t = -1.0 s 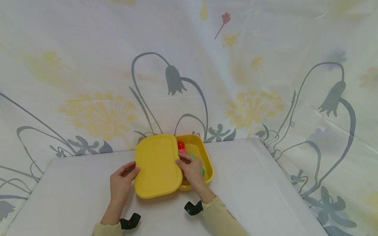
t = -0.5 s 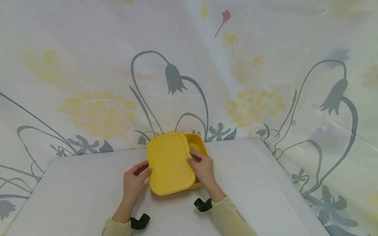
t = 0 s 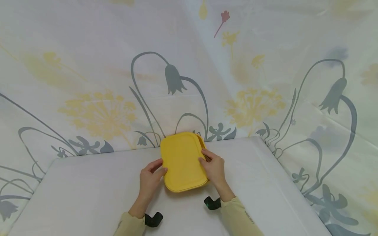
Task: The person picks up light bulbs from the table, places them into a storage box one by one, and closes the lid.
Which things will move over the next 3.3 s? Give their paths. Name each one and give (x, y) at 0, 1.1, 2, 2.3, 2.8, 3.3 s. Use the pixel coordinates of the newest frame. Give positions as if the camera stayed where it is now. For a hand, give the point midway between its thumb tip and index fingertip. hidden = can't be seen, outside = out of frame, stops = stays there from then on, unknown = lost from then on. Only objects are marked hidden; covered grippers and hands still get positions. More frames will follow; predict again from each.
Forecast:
left hand: (167, 163) (175, 161) (175, 160) stops

